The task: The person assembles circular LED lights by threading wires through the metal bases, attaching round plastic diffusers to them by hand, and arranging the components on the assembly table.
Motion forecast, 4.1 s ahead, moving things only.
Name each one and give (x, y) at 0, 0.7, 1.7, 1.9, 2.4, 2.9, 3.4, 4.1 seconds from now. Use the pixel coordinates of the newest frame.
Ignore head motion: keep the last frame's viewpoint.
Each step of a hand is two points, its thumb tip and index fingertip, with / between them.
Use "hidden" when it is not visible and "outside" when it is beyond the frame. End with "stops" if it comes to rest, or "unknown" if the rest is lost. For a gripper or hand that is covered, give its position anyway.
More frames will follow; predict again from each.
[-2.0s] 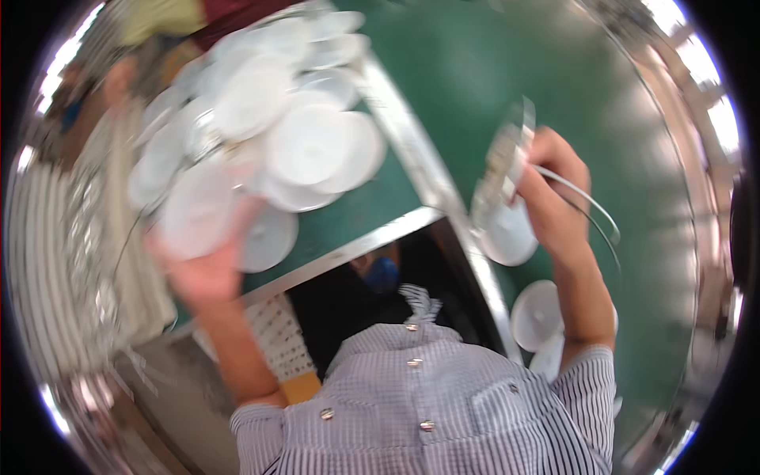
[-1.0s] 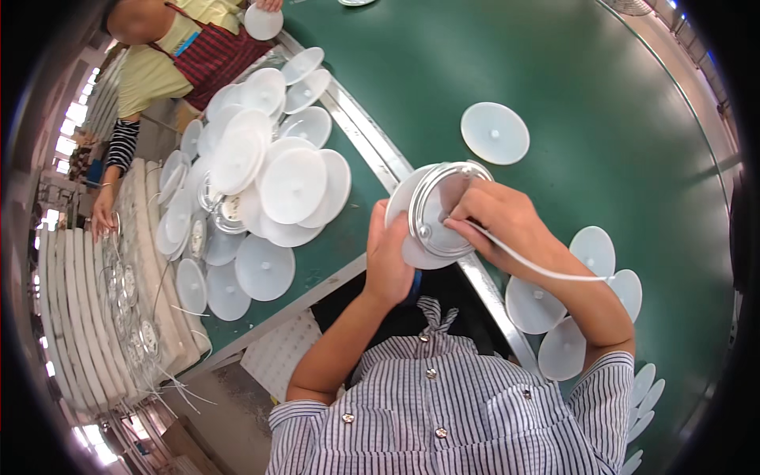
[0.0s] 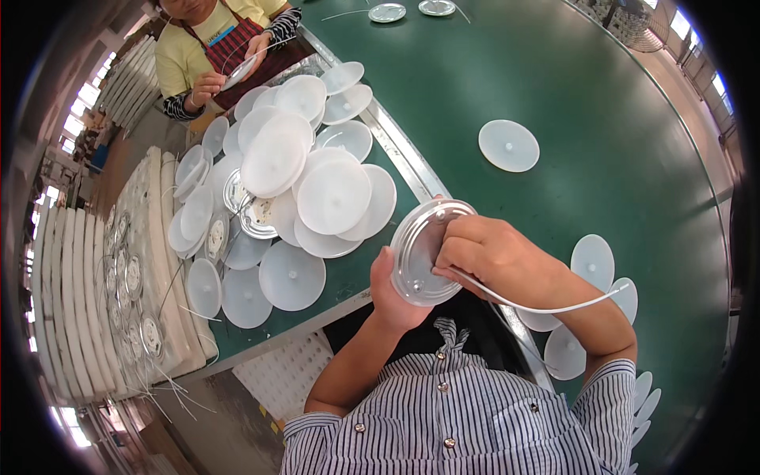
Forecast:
round metal LED base with wires: (432, 252) (436, 251) (394, 260) (374, 214) (361, 229) (357, 230) (356, 223) (343, 207)
round white plastic diffuser: (429, 253) (434, 252) (383, 265) (365, 219) (346, 235) (344, 235) (347, 226) (331, 212)
left hand: (378, 243)/(441, 209) (382, 250)/(444, 203) (331, 219)/(419, 210) (339, 249)/(342, 206) (324, 245)/(346, 234) (321, 255)/(314, 218) (313, 249)/(319, 219) (311, 234)/(298, 207)
right hand: (447, 275)/(459, 261) (449, 278)/(463, 265) (400, 239)/(383, 207) (399, 175)/(403, 171) (345, 201)/(355, 188) (361, 193)/(369, 188) (373, 173)/(372, 179) (388, 178)/(371, 172)

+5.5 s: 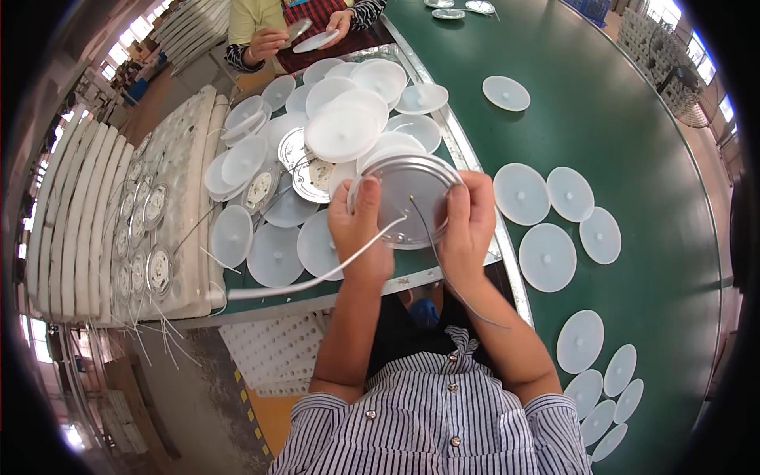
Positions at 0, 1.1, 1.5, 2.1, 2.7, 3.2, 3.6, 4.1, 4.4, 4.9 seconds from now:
round metal LED base with wires: (406, 201) (419, 216) (414, 210) (433, 208) (432, 212) (404, 210) (385, 218) (416, 223) (405, 219) (412, 230)
round white plastic diffuser: (406, 201) (419, 216) (414, 210) (433, 208) (432, 212) (404, 210) (385, 218) (416, 223) (405, 219) (412, 230)
left hand: (368, 175)/(374, 179) (373, 235)/(377, 203) (365, 212)/(373, 202) (391, 211)/(396, 190) (393, 221)/(395, 194) (360, 214)/(371, 196) (356, 187)/(356, 194) (378, 225)/(380, 201) (367, 229)/(369, 207) (378, 202)/(382, 191)
right hand: (468, 186)/(455, 184) (449, 174)/(446, 179) (459, 182)/(449, 182) (456, 173)/(452, 179) (435, 173)/(445, 176) (440, 175)/(432, 182) (421, 192)/(416, 187) (429, 185)/(430, 187) (437, 183)/(431, 186) (431, 189)/(425, 186)

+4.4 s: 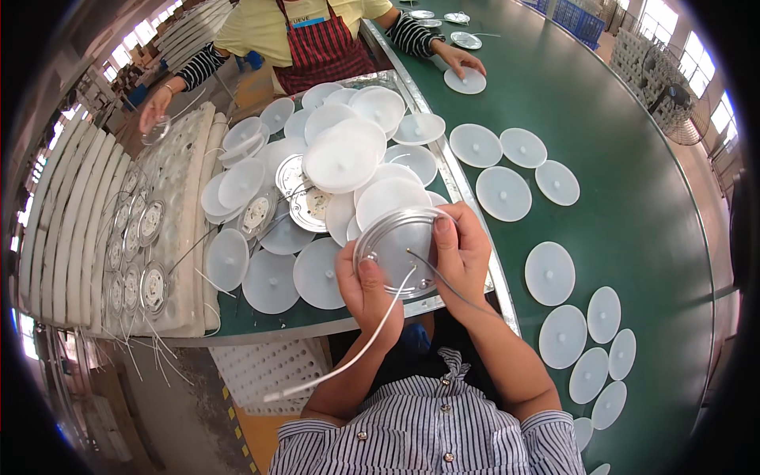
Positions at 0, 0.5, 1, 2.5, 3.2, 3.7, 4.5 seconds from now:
round metal LED base with wires: (404, 252) (413, 260) (413, 254) (404, 240) (392, 240) (586, 202) (583, 165)
round white plastic diffuser: (404, 252) (409, 262) (413, 255) (413, 242) (393, 241) (545, 179) hidden
left hand: (367, 260)/(368, 238) (378, 235)/(381, 223) (383, 258)/(385, 232) (383, 256)/(390, 232) (349, 242)/(353, 230) (282, 442)/(311, 423) outside
right hand: (436, 219)/(429, 220) (429, 224)/(423, 220) (418, 227)/(421, 228) (405, 221)/(413, 208) (434, 212)/(423, 207) (567, 182)/(566, 185) (604, 314)/(603, 305)

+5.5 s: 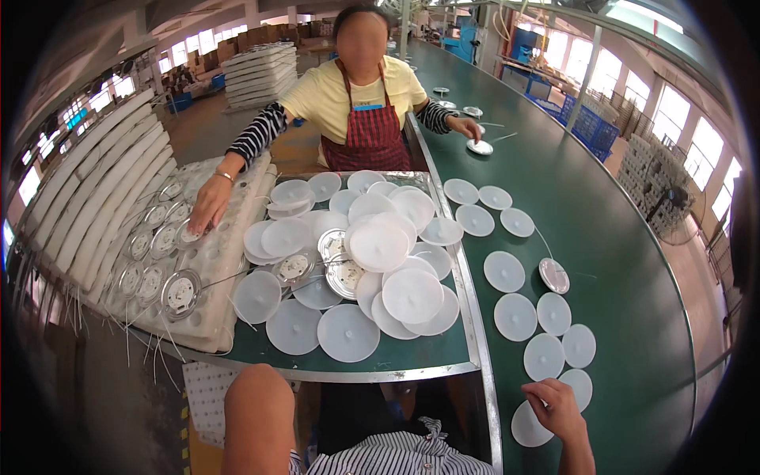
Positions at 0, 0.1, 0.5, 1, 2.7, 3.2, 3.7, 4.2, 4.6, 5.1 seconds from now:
round white plastic diffuser: (531, 424) (531, 424) (531, 424) (531, 424) (531, 424) (531, 424) (531, 424) (531, 424) (516, 318) (511, 248)
round white plastic diffuser: (578, 346) (578, 346) (578, 346) (578, 346) (578, 346) (578, 346) (578, 346) (578, 346) (562, 264) (569, 294)
left hand: outside outside outside outside outside outside outside (483, 338)/(478, 306) (500, 324)/(492, 310) (482, 247)/(470, 241)

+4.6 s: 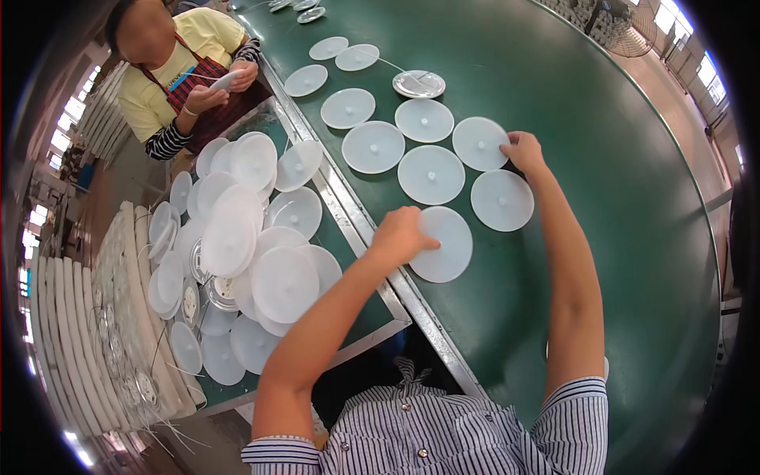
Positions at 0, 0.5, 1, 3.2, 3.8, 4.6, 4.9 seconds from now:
round white plastic diffuser: (439, 243) (394, 150) (424, 152) hidden hidden hidden hidden
round white plastic diffuser: (481, 144) (506, 180) (421, 85) hidden hidden hidden hidden
round white plastic diffuser: (502, 199) (502, 199) (439, 104) hidden hidden hidden hidden
round white plastic diffuser: (373, 147) (373, 147) (422, 157) hidden hidden hidden hidden
round white plastic diffuser: hidden hidden hidden (542, 273) (520, 261) (472, 237) (185, 250)
round white plastic diffuser: hidden hidden hidden (573, 328) (573, 328) (520, 299) (267, 248)
round white plastic diffuser: hidden hidden hidden (545, 406) (589, 309) (565, 268) (292, 197)
round white plastic diffuser: hidden hidden hidden (569, 408) (569, 408) (519, 313) (206, 317)
left hand: (434, 242)/(419, 226) (379, 146)/(364, 144) (408, 149)/(397, 147) outside (506, 253)/(499, 234) (418, 222)/(414, 199) (163, 263)/(159, 255)
right hand: (508, 145)/(515, 137) (515, 187)/(518, 183) (455, 94)/(454, 96) (555, 414)/(590, 375) (593, 303)/(594, 295) (565, 260)/(557, 243) (295, 195)/(299, 185)

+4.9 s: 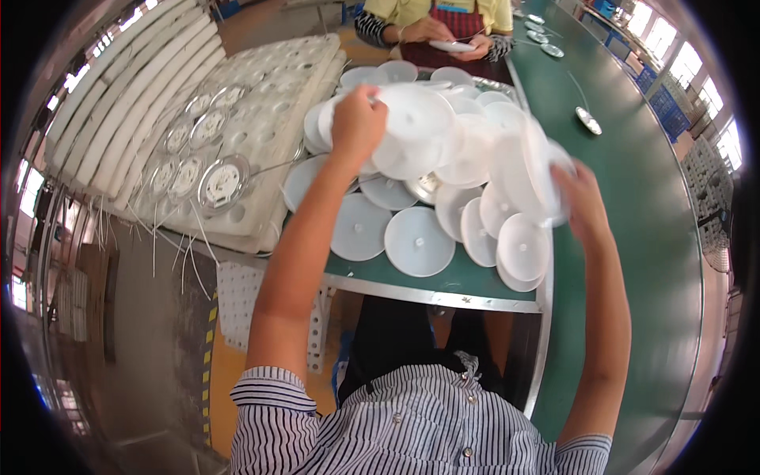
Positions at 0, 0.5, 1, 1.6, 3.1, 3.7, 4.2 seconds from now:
round white plastic diffuser: (413, 116) (366, 127) stops
round white plastic diffuser: (538, 166) (443, 131) (405, 156) stops
round white plastic diffuser: (546, 180) (429, 128) hidden hidden hidden hidden hidden
round metal LED base with wires: (425, 186) (425, 186) (425, 186) hidden (533, 302) (596, 315) (581, 324)
round white plastic diffuser: (522, 247) (522, 247) (522, 247) (522, 247) (522, 247) (522, 247) (531, 263)
left hand: (379, 104)/(375, 95) (360, 191)/(361, 179) (370, 188)/(371, 183) (432, 253)/(400, 208) (533, 285)/(541, 282) (544, 251)/(543, 231) (516, 231)/(509, 224)
right hand: (553, 168)/(547, 164) (473, 123)/(488, 119) (433, 242)/(429, 224) (431, 186)/(426, 181) (532, 312)/(543, 296) (608, 314)/(605, 318) (598, 318)/(586, 302)

